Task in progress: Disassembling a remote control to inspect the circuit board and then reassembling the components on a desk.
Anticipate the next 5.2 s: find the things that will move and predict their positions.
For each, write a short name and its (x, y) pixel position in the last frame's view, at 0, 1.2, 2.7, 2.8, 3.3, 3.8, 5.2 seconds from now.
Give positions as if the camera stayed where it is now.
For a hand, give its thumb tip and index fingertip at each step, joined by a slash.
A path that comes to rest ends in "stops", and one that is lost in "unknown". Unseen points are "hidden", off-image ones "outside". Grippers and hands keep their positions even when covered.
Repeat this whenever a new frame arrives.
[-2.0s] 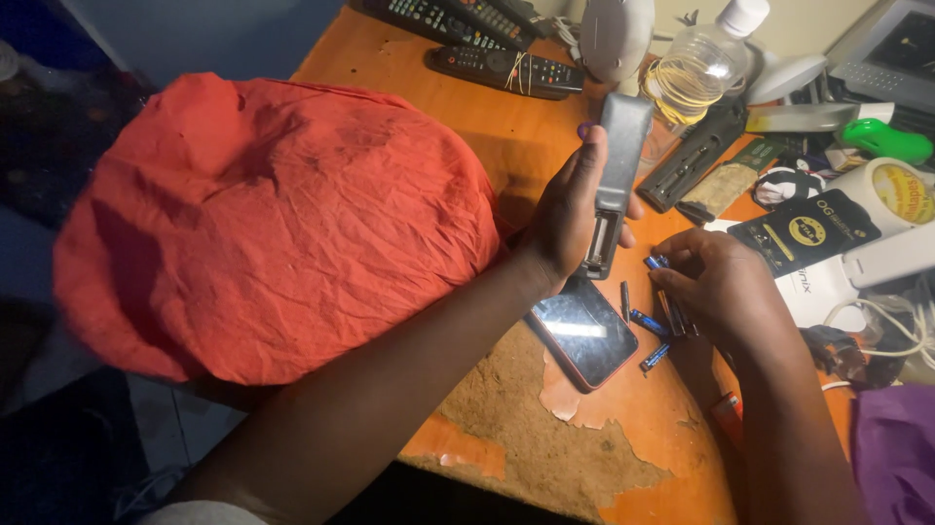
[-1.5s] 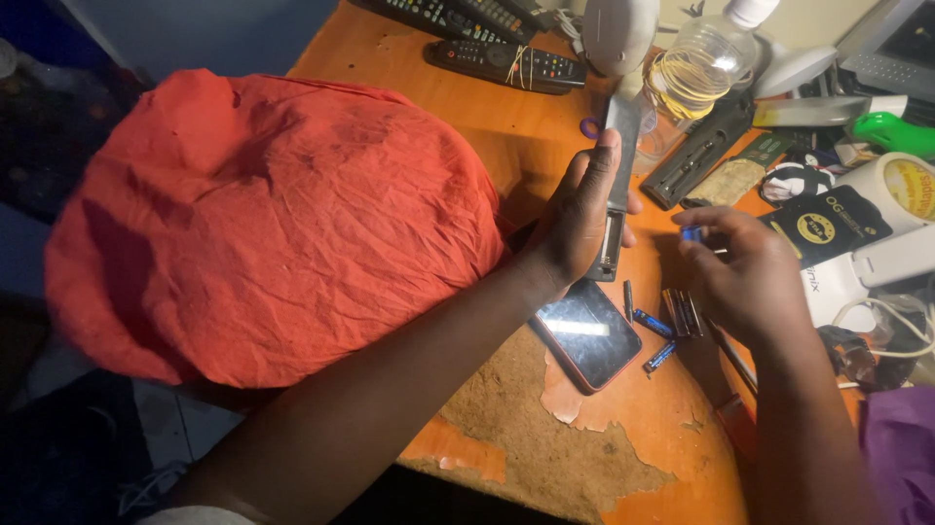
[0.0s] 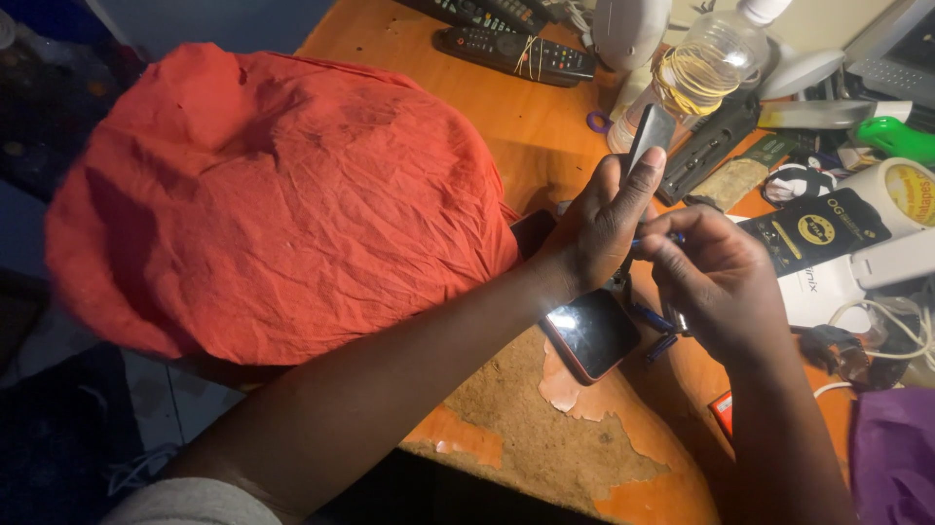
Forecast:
dark grey remote with light buttons: (641, 163) (624, 170) (621, 184) (620, 181) (621, 183) (648, 203) (577, 124)
smartphone in orange case: (587, 324) (587, 324) (587, 324) (587, 324) (587, 324) (587, 324) (685, 216)
blue battery: (643, 242) (628, 239) (620, 218) (614, 221) (615, 227) (622, 268) hidden
blue battery: (676, 238) (711, 234) (619, 236) (619, 238) (620, 231) (628, 271) hidden
left hand: (655, 148)/(644, 201) (653, 181)/(636, 169) (614, 132)/(631, 167) (611, 127)/(640, 180) (612, 130)/(633, 157) (655, 166)/(674, 186) (619, 94)/(595, 130)
right hand: (646, 241)/(651, 244) (705, 257)/(733, 210) (623, 256)/(631, 238) (619, 264)/(624, 234) (617, 257)/(607, 228) (639, 234)/(685, 178) (652, 257)/(704, 194)

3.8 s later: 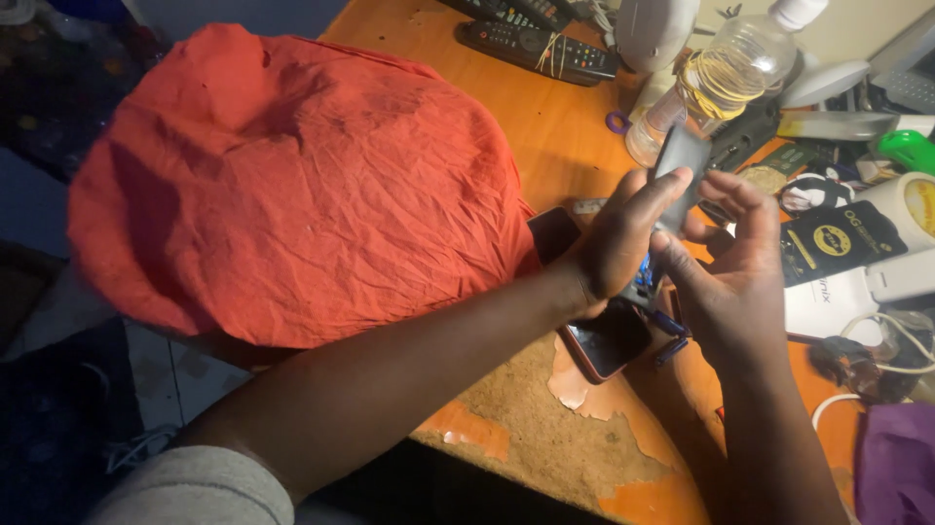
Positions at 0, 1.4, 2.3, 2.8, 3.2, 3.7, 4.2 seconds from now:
dark grey remote with light buttons: (672, 207) (606, 124) (641, 152) (632, 155) (637, 154) (649, 142) (656, 158)
smartphone in orange case: (596, 321) (707, 221) (723, 225) (712, 222) (722, 221) (721, 219) (740, 227)
left hand: (682, 169)/(699, 191) (652, 95)/(624, 130) (678, 163)/(692, 154) (670, 160)/(688, 150) (692, 160)/(679, 144) (682, 159)/(695, 143) (707, 169)/(697, 165)
right hand: (660, 238)/(711, 183) (671, 261)/(726, 201) (800, 207)/(706, 162) (788, 218)/(684, 176) (795, 213)/(694, 190) (789, 213)/(700, 180) (823, 208)/(701, 184)

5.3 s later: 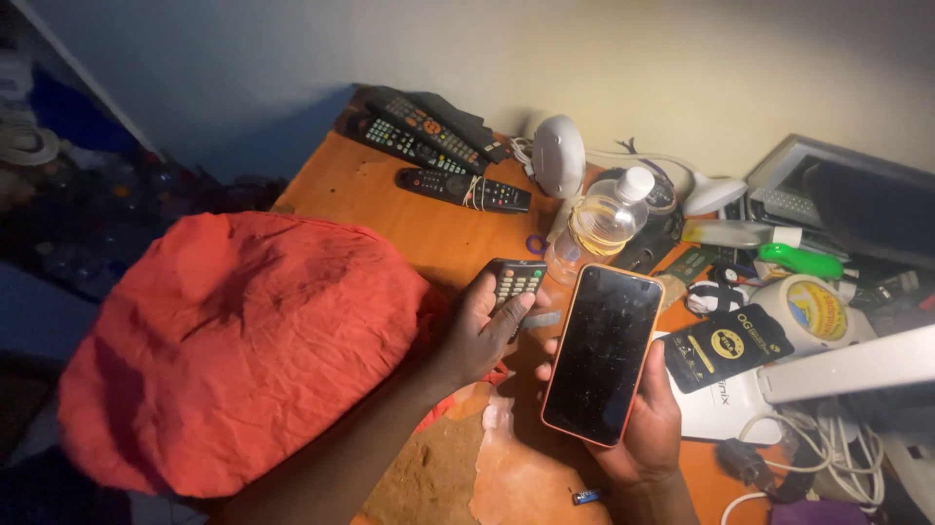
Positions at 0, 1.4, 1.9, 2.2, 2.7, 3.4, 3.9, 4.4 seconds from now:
dark grey remote with light buttons: (516, 286) (504, 298) (502, 300) (498, 303) (497, 301) (504, 311) hidden hidden
smartphone in orange case: (602, 354) (557, 381) (557, 384) (554, 391) (559, 378) (571, 382) (549, 381) (539, 384)
left hand: (527, 295)/(532, 290) (527, 315)/(535, 283) (518, 319)/(530, 288) (512, 326)/(528, 297) (515, 320)/(527, 291) (527, 320)/(540, 297) (548, 367)/(546, 341) (554, 394)/(539, 375)
right hand: (661, 345)/(574, 328) (601, 371)/(502, 387) (608, 385)/(520, 362) (605, 396)/(517, 370) (608, 372)/(520, 360) (624, 395)/(548, 357) (547, 413)/(559, 377) (593, 398)/(516, 373)

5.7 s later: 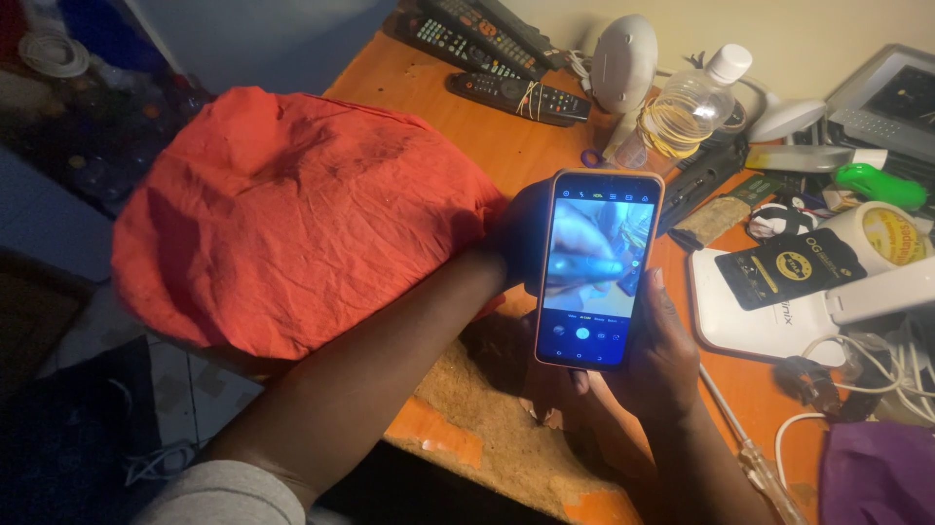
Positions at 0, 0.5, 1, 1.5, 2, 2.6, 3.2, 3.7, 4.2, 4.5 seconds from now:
left hand: (615, 268)/(607, 284) (618, 258)/(603, 272) (616, 279)/(611, 279) (619, 275)/(608, 278) (630, 266)/(613, 270) (631, 270)/(608, 285) (637, 265)/(631, 268) (629, 273)/(619, 263) (623, 280)/(615, 265) (638, 289)/(625, 269)

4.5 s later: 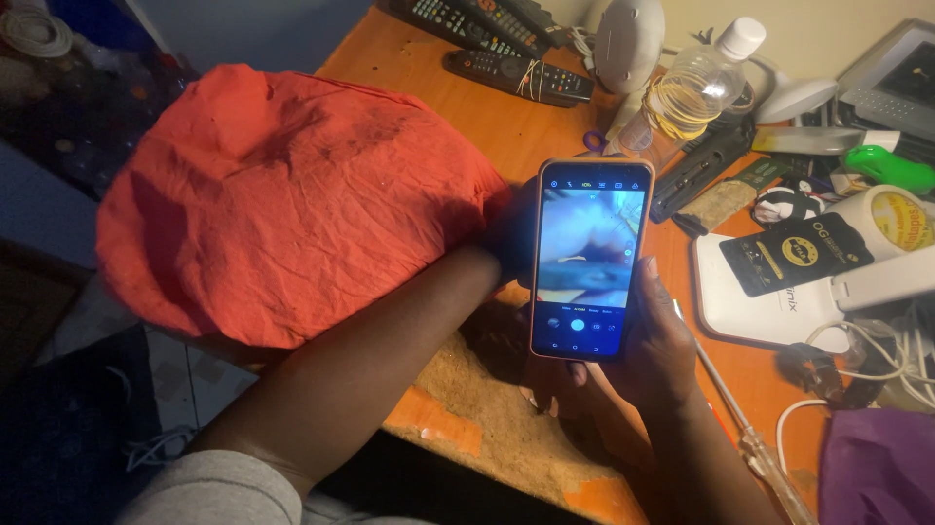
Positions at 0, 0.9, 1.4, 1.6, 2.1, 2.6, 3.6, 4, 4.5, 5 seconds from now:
dark grey remote with light buttons: hidden hidden (546, 139) (532, 148) (572, 282) (696, 331) (639, 162) (516, 13) (479, 45) (479, 45)
smartphone in orange case: (592, 258) (591, 260) (653, 241) (612, 266) (579, 264) stops
left hand: (640, 275)/(627, 255) (631, 230)/(632, 172) (549, 92)/(564, 80) (523, 68)/(548, 72) (639, 199)/(641, 231) (630, 182)/(662, 263) (598, 139)/(601, 202) (553, 14)/(556, 61) (621, 137)/(603, 149) (674, 417)/(654, 409)
right hand: (652, 264)/(561, 250) (652, 266)/(558, 260) (669, 246)/(635, 220) (618, 259)/(606, 254) (634, 255)/(631, 228) (754, 252)/(732, 261) (799, 208)/(736, 220) (760, 211)/(703, 229) (667, 236)/(662, 245) (637, 255)/(626, 251)

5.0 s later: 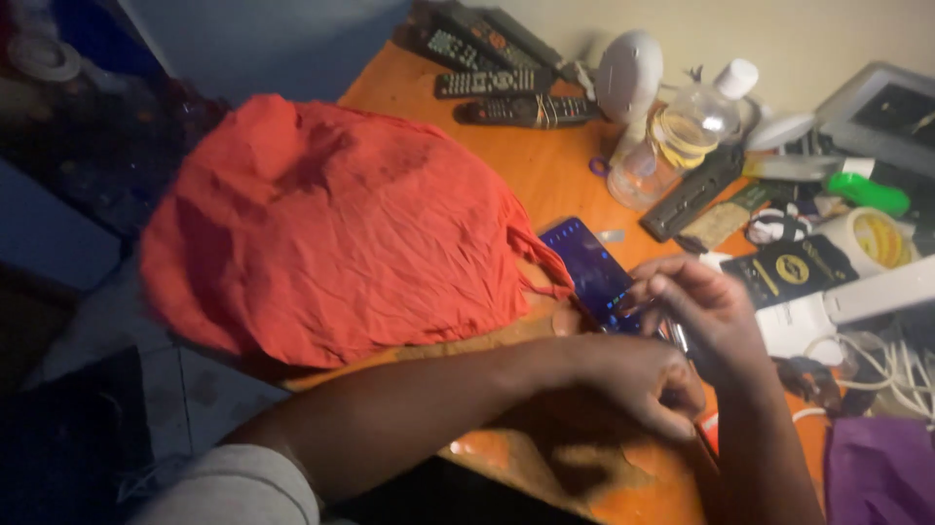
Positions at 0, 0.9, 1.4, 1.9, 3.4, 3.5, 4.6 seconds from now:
long black remote: hidden hidden hidden hidden (562, 266) (612, 269) (711, 277)
left hand: (696, 438)/(675, 430) (705, 482)/(699, 464) (686, 488)/(694, 478) (690, 484)/(699, 474) (687, 457)/(668, 440) (712, 423)/(675, 407) (688, 275)/(640, 318)
right hand: (654, 284)/(642, 280) (554, 217)/(556, 228) (489, 260)/(483, 247) (499, 305)/(502, 280) (589, 240)/(562, 237) (657, 252)/(632, 236) (819, 265)/(774, 253)

